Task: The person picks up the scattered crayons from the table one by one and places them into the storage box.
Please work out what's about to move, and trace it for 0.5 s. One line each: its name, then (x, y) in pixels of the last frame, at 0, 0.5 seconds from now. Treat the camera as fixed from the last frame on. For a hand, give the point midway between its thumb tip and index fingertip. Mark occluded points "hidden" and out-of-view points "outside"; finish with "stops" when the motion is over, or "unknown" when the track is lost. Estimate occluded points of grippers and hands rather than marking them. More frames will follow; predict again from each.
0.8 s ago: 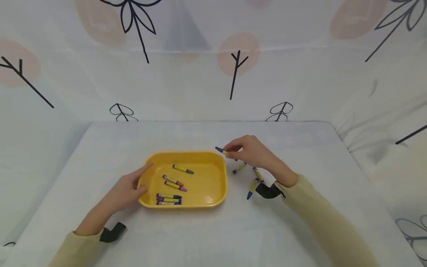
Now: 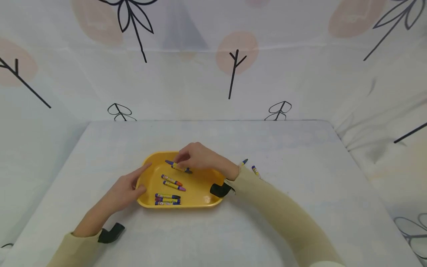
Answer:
indigo crayon with yellow wrapper: (175, 165) (176, 176)

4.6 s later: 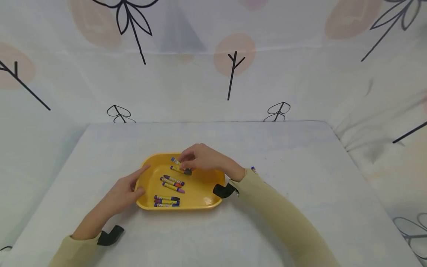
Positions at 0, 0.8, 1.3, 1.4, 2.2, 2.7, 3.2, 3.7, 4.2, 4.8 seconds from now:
gray crayon with yellow wrapper: (179, 164) (176, 170) stops
pink crayon with yellow wrapper: (255, 171) (255, 171) (255, 171) (255, 171) (255, 171) (258, 175) (265, 172) (250, 169) (231, 156) (190, 161)
right hand: (185, 166) (181, 171) (185, 166) (190, 165) (256, 166) (259, 169) (266, 165) (260, 161) (245, 152) (202, 158)

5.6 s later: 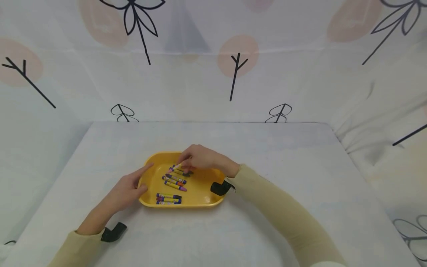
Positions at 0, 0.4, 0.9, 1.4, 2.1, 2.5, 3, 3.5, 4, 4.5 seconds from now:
blue crayon with yellow wrapper: (252, 189) (252, 189) (252, 189) (252, 189) (252, 189) (252, 189) (252, 188) (250, 186) (249, 181) (237, 163)
right hand: (186, 165) (186, 169) (186, 170) (191, 164) (245, 169) (256, 186) (258, 192) (257, 189) (256, 183) (244, 165)

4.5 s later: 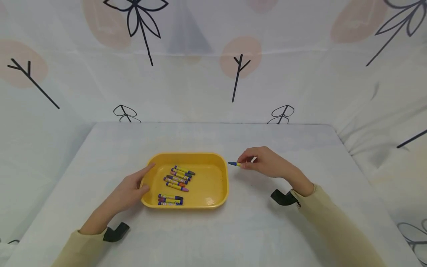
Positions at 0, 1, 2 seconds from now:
blue crayon with yellow wrapper: (239, 165) (182, 163) (179, 173)
right hand: (246, 167) (190, 166) (184, 173)

